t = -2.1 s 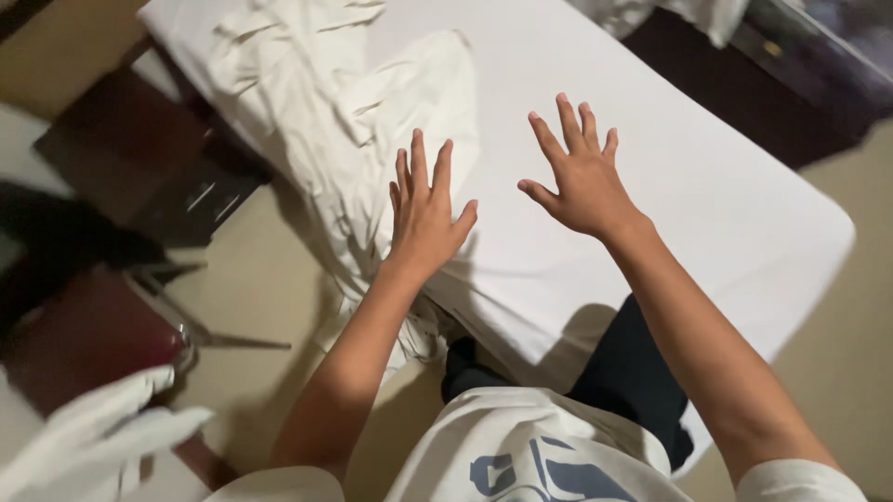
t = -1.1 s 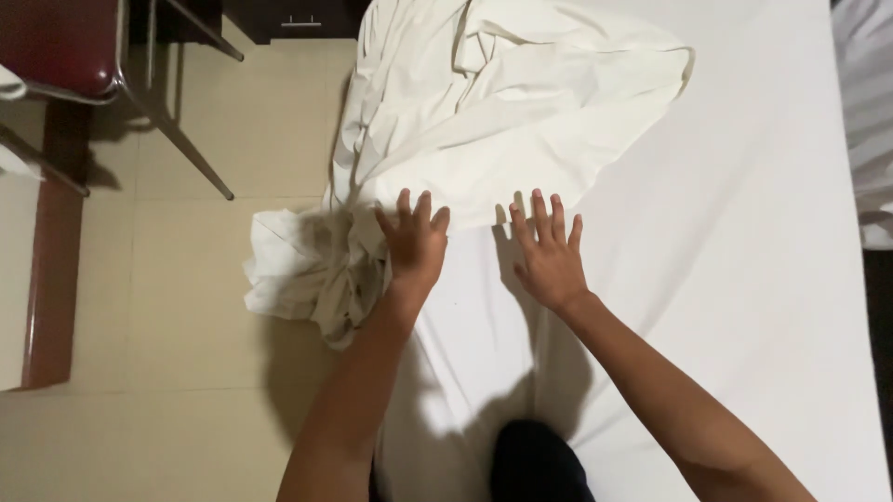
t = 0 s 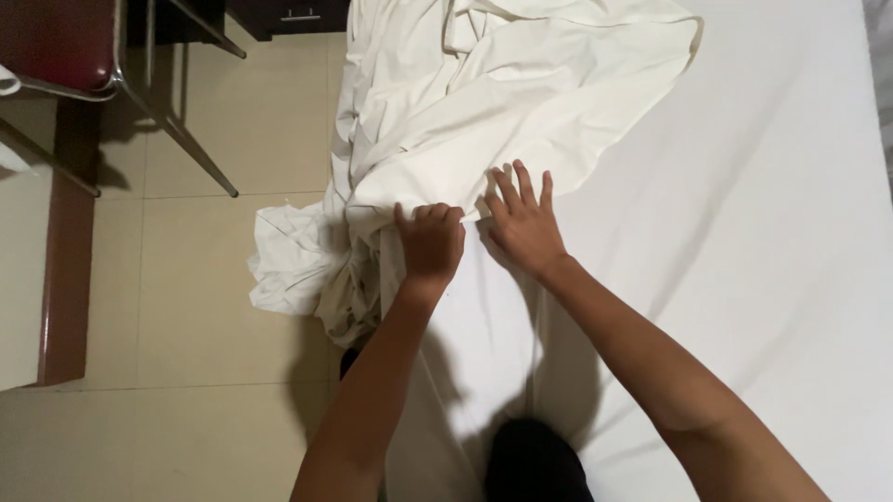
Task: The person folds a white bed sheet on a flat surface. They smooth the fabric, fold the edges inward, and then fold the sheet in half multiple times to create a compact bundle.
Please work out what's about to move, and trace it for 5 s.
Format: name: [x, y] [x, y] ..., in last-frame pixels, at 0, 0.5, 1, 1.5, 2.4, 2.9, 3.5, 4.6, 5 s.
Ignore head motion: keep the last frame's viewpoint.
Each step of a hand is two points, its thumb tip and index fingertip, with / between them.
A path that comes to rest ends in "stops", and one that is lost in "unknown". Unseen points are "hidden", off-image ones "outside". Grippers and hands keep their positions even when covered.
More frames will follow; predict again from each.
off-white bed sheet: [467, 109] [497, 171] [674, 479] outside [574, 425] [622, 498] outside [500, 467] [545, 501]
left hand: [458, 228]/[456, 219] [500, 281]/[503, 270] [570, 376]/[572, 362] [651, 468]/[672, 443] [481, 365]/[502, 335] [515, 380]/[520, 373] [700, 488]/[707, 484] [458, 386]/[459, 356] [471, 384]/[472, 380]
right hand: [492, 229]/[493, 203] [550, 259]/[533, 247] [684, 357]/[671, 337] [746, 426]/[731, 402] [517, 386]/[531, 336] [561, 387]/[566, 373] [754, 476]/[764, 474] [489, 392]/[490, 366] [518, 394]/[519, 377]

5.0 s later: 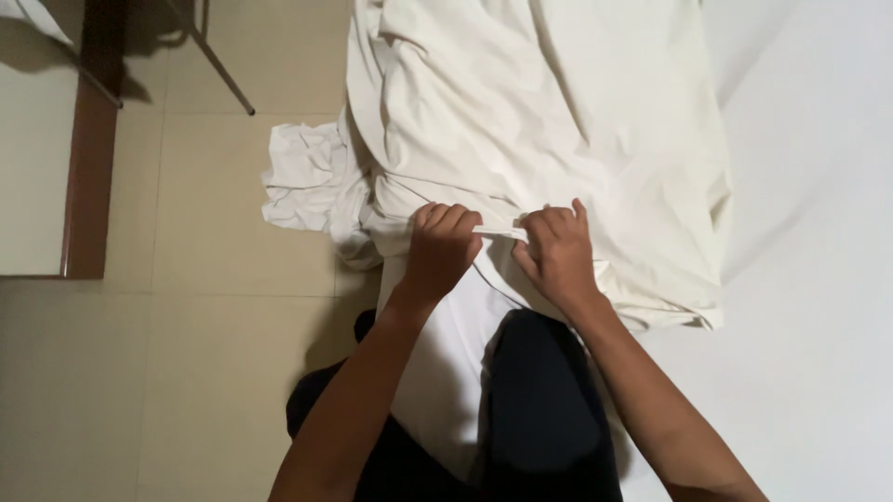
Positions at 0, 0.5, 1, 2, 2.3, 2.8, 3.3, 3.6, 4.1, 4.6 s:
off-white bed sheet: [537, 139] [586, 144] [562, 155] [519, 161] [522, 168] [543, 164] [565, 159] [568, 173] [550, 183] [546, 183]
left hand: [474, 232]/[475, 225] [679, 289]/[692, 275] [613, 298]/[632, 263] [447, 261]/[449, 232] [453, 249]/[452, 241] [494, 245]/[495, 239] [614, 267]/[616, 257] [583, 284]/[588, 238] [509, 279]/[491, 226] [513, 267]/[491, 214]
right hand: [519, 243]/[521, 225] [732, 289]/[746, 284] [650, 305]/[670, 263] [479, 261]/[489, 216] [488, 251]/[493, 231] [538, 255]/[550, 235] [654, 277]/[674, 265] [607, 286]/[622, 235] [513, 275]/[535, 212] [509, 266]/[531, 209]

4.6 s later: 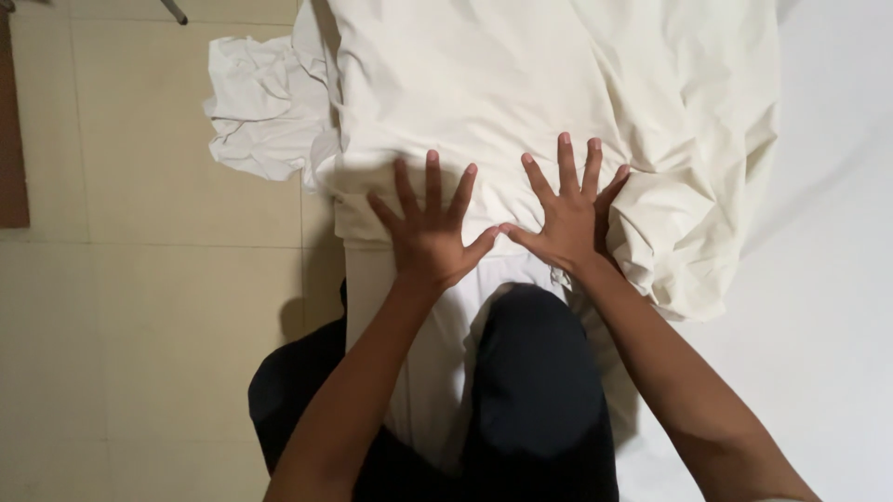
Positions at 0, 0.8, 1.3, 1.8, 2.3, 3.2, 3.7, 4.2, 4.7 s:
off-white bed sheet: [544, 123] [557, 94] [550, 76] [563, 85] [568, 97] [573, 113] [571, 113] [559, 117] [548, 110]
left hand: [501, 228]/[474, 164] [539, 134]/[523, 66] [532, 125]/[512, 54] [538, 132]/[517, 59] [543, 140]/[519, 80] [539, 159]/[514, 102] [539, 160]/[519, 104] [530, 172]/[508, 112] [537, 173]/[513, 113]
right hand: [496, 225]/[524, 155] [551, 136]/[592, 55] [541, 121]/[579, 29] [566, 130]/[587, 49] [562, 132]/[586, 53] [563, 140]/[585, 58] [564, 139]/[588, 55] [562, 146]/[588, 68] [558, 166]/[577, 92]

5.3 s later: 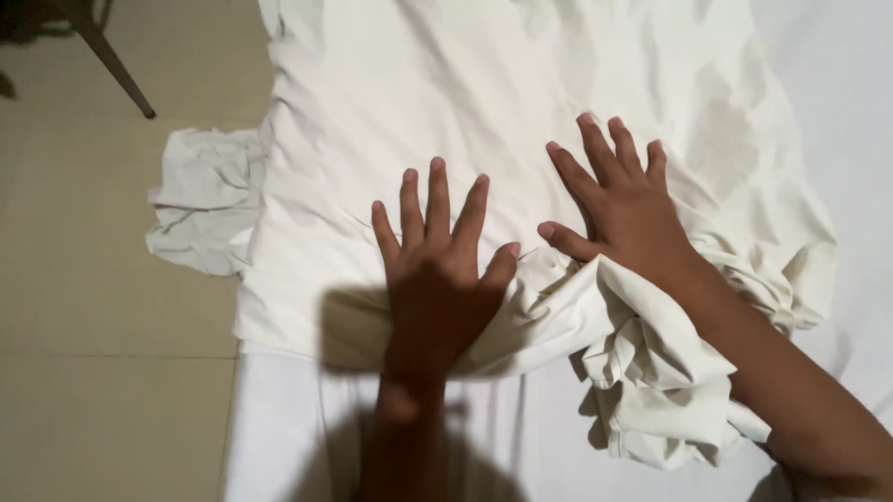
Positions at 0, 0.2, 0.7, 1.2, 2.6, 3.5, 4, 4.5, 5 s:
off-white bed sheet: [523, 181] [521, 194] [533, 229] [549, 254] outside outside [441, 498] outside outside
left hand: [508, 244]/[478, 173] [513, 244]/[481, 174] [537, 253]/[518, 185] [520, 265]/[517, 220] outside outside outside/[635, 494] outside/[638, 501] outside
right hand: [541, 227]/[555, 142] [553, 227]/[562, 155] [561, 386]/[588, 255] [575, 363]/[598, 294] outside outside [662, 483]/[704, 428] outside outside

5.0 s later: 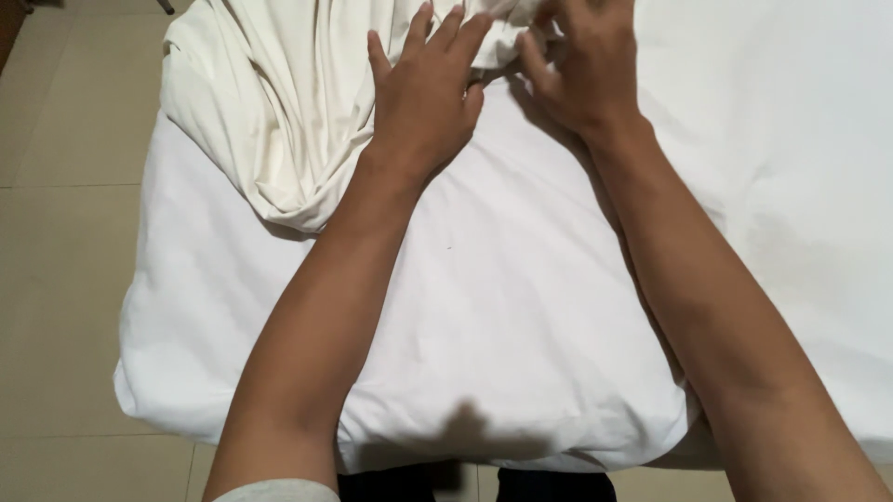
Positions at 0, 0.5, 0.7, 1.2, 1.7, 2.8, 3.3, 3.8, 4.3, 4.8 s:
off-white bed sheet: [314, 77] [332, 66] [333, 67] [340, 53] [415, 76] [579, 69] [590, 86] [564, 99] [591, 134] [602, 204]
left hand: [475, 90]/[492, 7] [512, 83]/[498, 62] [529, 107]/[511, 87] [518, 90]/[540, 22] [586, 163]/[585, 135] [858, 280]/[877, 259] [678, 260]/[735, 186] [572, 195]/[602, 129] [546, 210]/[579, 183] [521, 315]/[536, 310]
right hand: [534, 39]/[552, 16] [555, 46]/outside [573, 9]/outside [584, 44]/[590, 3] [744, 106]/[761, 49] outside [824, 271]/[869, 178] [662, 182]/[652, 103] [650, 226]/[653, 181] [649, 343]/[612, 302]

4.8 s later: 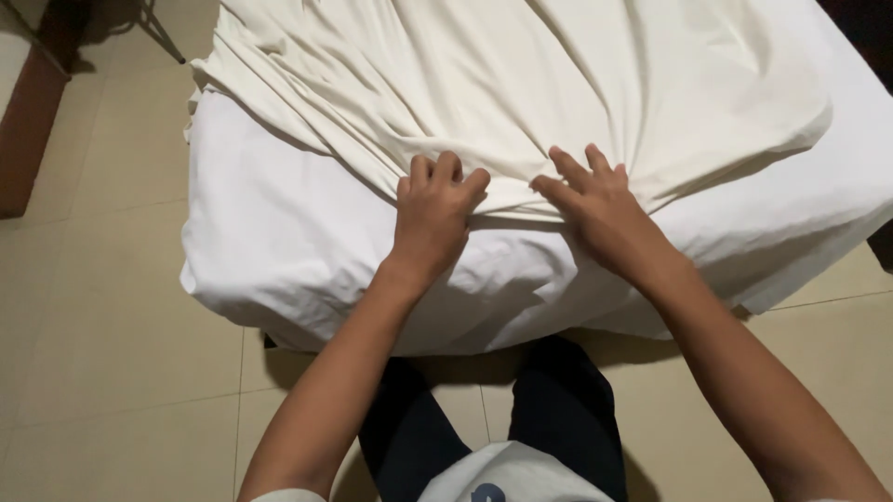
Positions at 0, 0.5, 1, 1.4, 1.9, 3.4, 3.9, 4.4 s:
off-white bed sheet: [509, 91] [512, 112] [486, 63] [465, 39] outside [461, 77] [465, 89] [452, 80]
left hand: [472, 194]/[480, 186] [467, 241]/[475, 201] [455, 120]/[422, 56] [435, 11]/outside [411, 45]/[386, 0] [392, 177]/[376, 129] [371, 192]/[382, 151] [362, 164]/[362, 127]
right hand: [572, 214]/[539, 182] [542, 258]/[529, 179] [466, 129]/[487, 59] [426, 36]/outside [436, 46]/outside [436, 172]/[452, 118] [395, 231]/[401, 139] [410, 153]/[407, 140]

